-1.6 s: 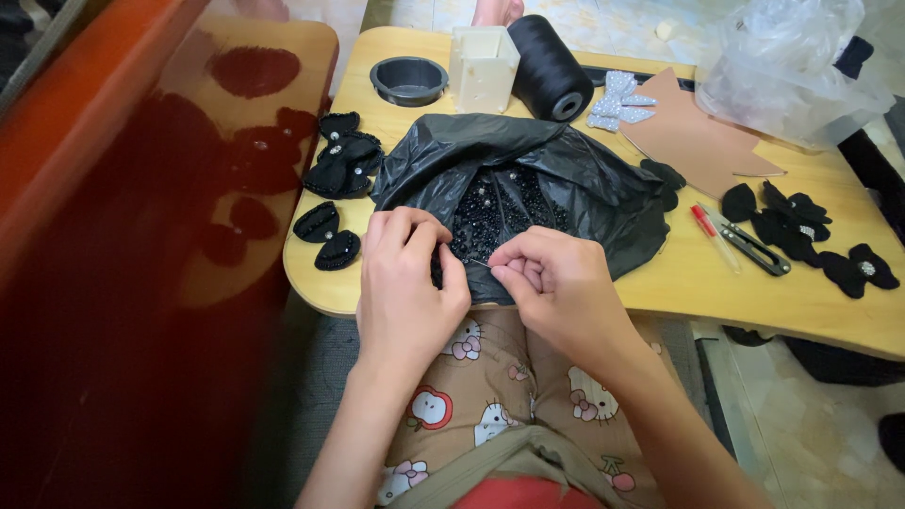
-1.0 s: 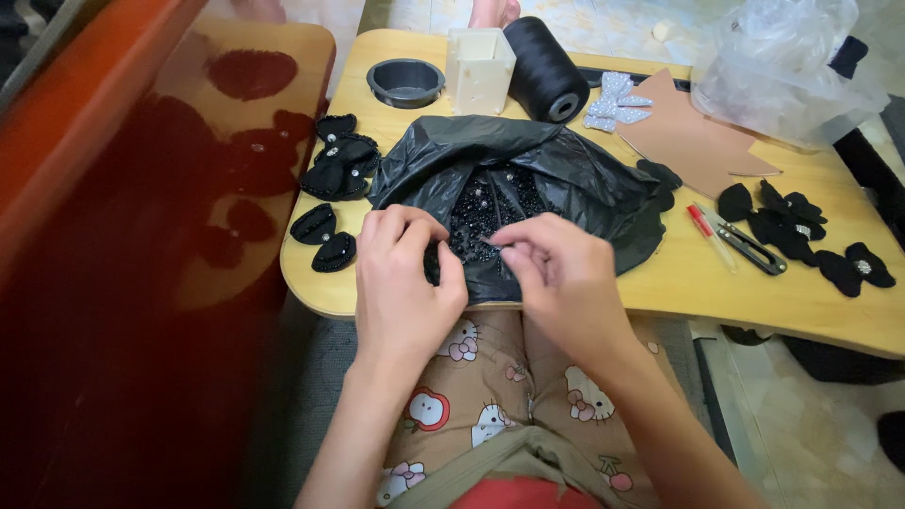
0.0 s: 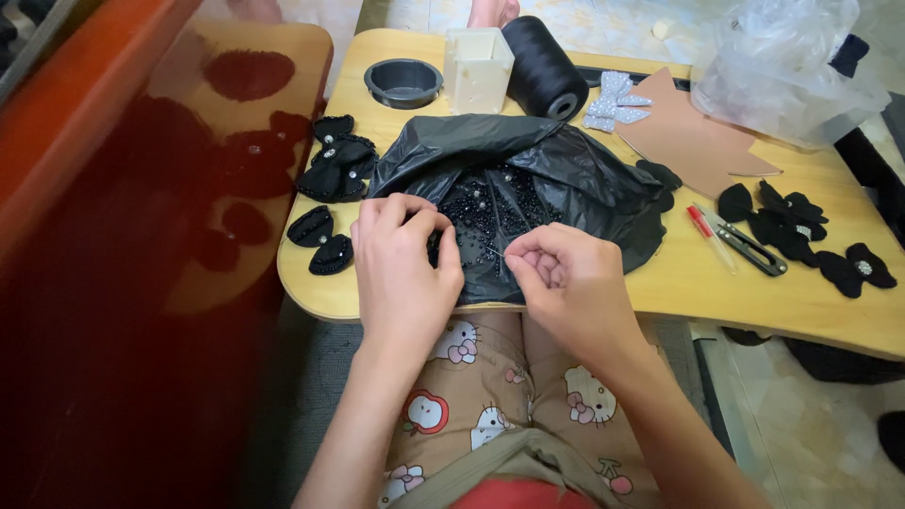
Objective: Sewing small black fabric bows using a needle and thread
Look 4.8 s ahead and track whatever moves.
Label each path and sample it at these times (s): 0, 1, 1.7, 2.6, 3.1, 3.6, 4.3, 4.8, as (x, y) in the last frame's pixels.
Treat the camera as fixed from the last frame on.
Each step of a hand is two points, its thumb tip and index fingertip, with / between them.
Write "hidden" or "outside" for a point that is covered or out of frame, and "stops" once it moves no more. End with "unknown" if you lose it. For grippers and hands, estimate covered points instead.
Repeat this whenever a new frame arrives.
sewing needle with thread: (501, 259) (491, 243) (478, 235) (533, 215) (513, 222) (509, 222) (509, 200) (549, 226)
left hand: (447, 234)/(449, 237) (444, 235)/(448, 238) (444, 237)/(446, 239) (474, 214)/(479, 220) (461, 216)/(473, 217) (462, 218)/(469, 215) (513, 220)/(515, 211) (537, 266)/(532, 276)
right hand: (516, 261)/(508, 259) (505, 244)/(499, 242) (498, 249)/(491, 244) (548, 229)/(542, 224) (530, 232)/(526, 228) (525, 231)/(519, 224) (517, 225)/(521, 215) (578, 224)/(570, 224)

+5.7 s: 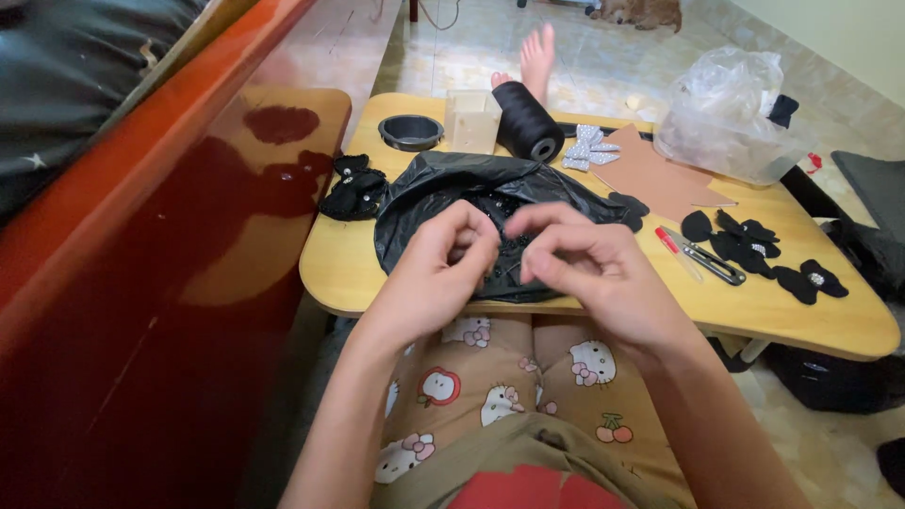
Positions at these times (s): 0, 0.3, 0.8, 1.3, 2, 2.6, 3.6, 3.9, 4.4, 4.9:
black beaded fabric bow: (461, 260) (495, 265) (519, 267) (480, 226) (507, 244) (515, 245) (523, 244) (521, 240) (517, 246) (524, 249)
sewing needle with thread: (530, 223) (531, 229) (549, 214) (511, 250) (528, 271) (536, 251) (536, 266) (537, 262) (535, 266) (536, 269)
left hand: (491, 244)/(494, 252) (517, 275)/(515, 262) (524, 278)/(529, 255) (494, 232)/(491, 231) (495, 260)/(500, 250) (522, 240)/(523, 250) (517, 256)/(526, 250) (510, 254)/(519, 251) (515, 264)/(520, 261) (513, 264)/(519, 257)
right hand: (526, 262)/(517, 282) (560, 223)/(556, 235) (559, 223)/(555, 243) (527, 250)/(513, 249) (544, 270)/(542, 266) (548, 258)/(545, 255) (553, 272)/(545, 264) (551, 268)/(548, 256) (553, 273)/(551, 262) (552, 278)/(550, 270)

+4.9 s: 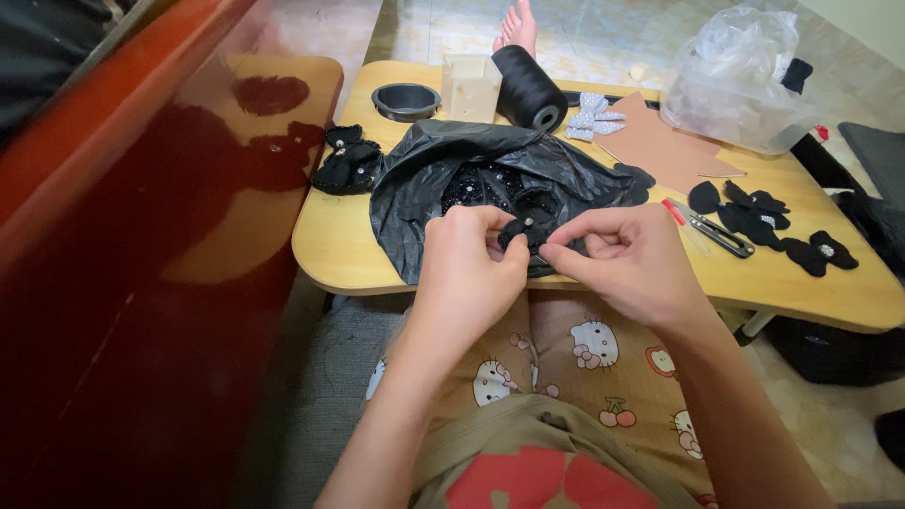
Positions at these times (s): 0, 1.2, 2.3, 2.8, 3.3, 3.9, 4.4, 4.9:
black beaded fabric bow: (525, 229) (528, 225) (431, 202) (434, 203) stops
sewing needle with thread: (537, 249) (538, 248) (617, 199) (608, 185) (597, 170) stops
left hand: (513, 244)/(520, 236) (524, 259)/(527, 237) (435, 232)/(411, 204) (441, 233)/(415, 207) (441, 232)/(419, 209) stops
right hand: (554, 258)/(552, 249) (553, 258)/(556, 253) (632, 205)/(629, 206) (625, 176)/(623, 182) (601, 177)/(595, 195) stops

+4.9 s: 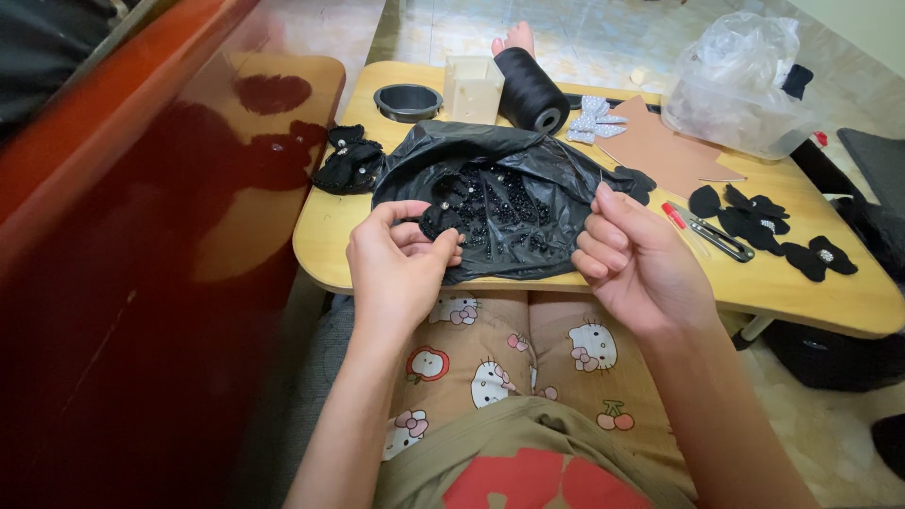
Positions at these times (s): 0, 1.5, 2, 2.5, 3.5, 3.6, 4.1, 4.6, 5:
black beaded fabric bow: (444, 208) (452, 212) (454, 207) (467, 205) (475, 210) (477, 211) (483, 212) (498, 218) (506, 218)
sewing needle with thread: (602, 177) (504, 218) (503, 220) (502, 236) (505, 238) (505, 239) (507, 232) (505, 233) (536, 202)
left hand: (447, 238)/(428, 215) (456, 240)/(436, 217) (460, 235)/(437, 212) (481, 228)/(456, 213) (490, 233)/(464, 214) (491, 232)/(462, 213) (494, 238)/(467, 216) (507, 241)/(476, 219) (524, 245)/(499, 216)
right hand: (606, 185)/(598, 203) (510, 235)/(502, 242) (512, 234)/(501, 238) (513, 247)/(509, 256) (507, 245)/(507, 257) (510, 246)/(508, 257) (508, 238)/(506, 248) (504, 236)/(519, 247) (538, 202)/(516, 227)

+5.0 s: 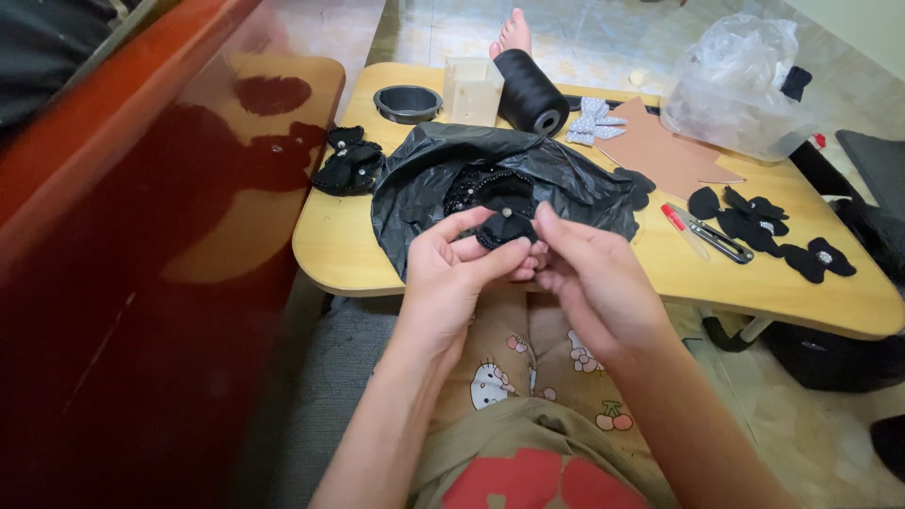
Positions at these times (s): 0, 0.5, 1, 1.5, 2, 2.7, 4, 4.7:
black beaded fabric bow: (506, 219) (480, 211) (474, 213) (498, 226) (492, 226) (501, 254) (490, 242) (493, 244)
sewing needle with thread: (536, 204) (627, 190) (710, 177) (624, 211) (524, 251) (537, 235) (530, 245) (538, 240)
left hand: (524, 246)/(499, 217) (500, 233)/(486, 210) (487, 240)/(493, 216) (510, 253)/(488, 220) (508, 248)/(495, 225) (522, 250)/(526, 250) (506, 228)/(517, 227) (510, 232)/(514, 233)
right hand: (539, 203)/(517, 228) (622, 186)/(610, 193) (706, 175)/(694, 187) (497, 271)/(510, 265) (527, 242)/(522, 262) (543, 235)/(545, 257) (528, 247)/(527, 262) (548, 234)/(543, 232)

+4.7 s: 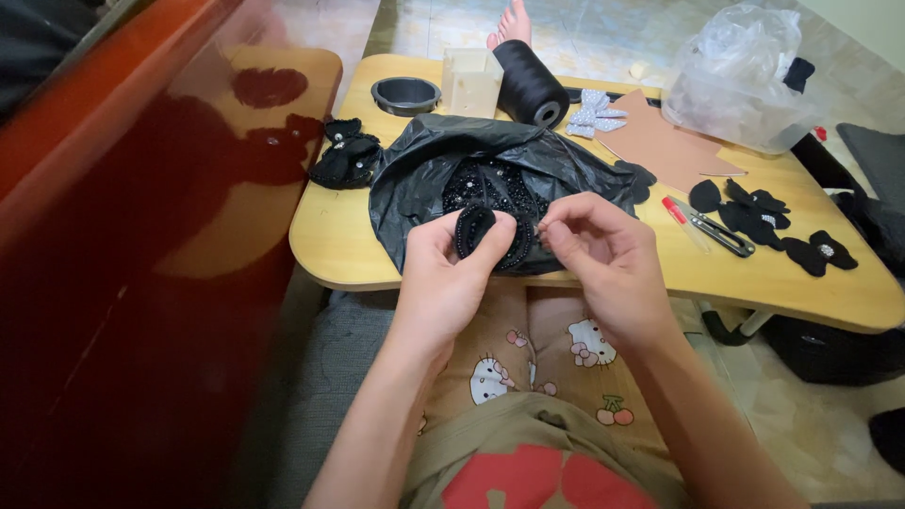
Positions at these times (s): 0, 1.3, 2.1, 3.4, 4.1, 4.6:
black beaded fabric bow: (492, 238) (494, 237) (490, 233) (473, 240) (443, 235) (451, 235)
sewing needle with thread: (537, 233) (538, 233) (531, 226) hidden (692, 159) (504, 240)
left hand: (509, 225)/(513, 227) (511, 224)/(516, 225) (511, 216)/(517, 220) (489, 227)/(495, 237) (460, 227)/(456, 229) (472, 228)/(483, 236)
right hand: (548, 227)/(543, 226) (540, 228)/(537, 226) (534, 232)/(533, 224) (626, 186)/(616, 183) (695, 169)/(677, 175) (524, 256)/(513, 248)

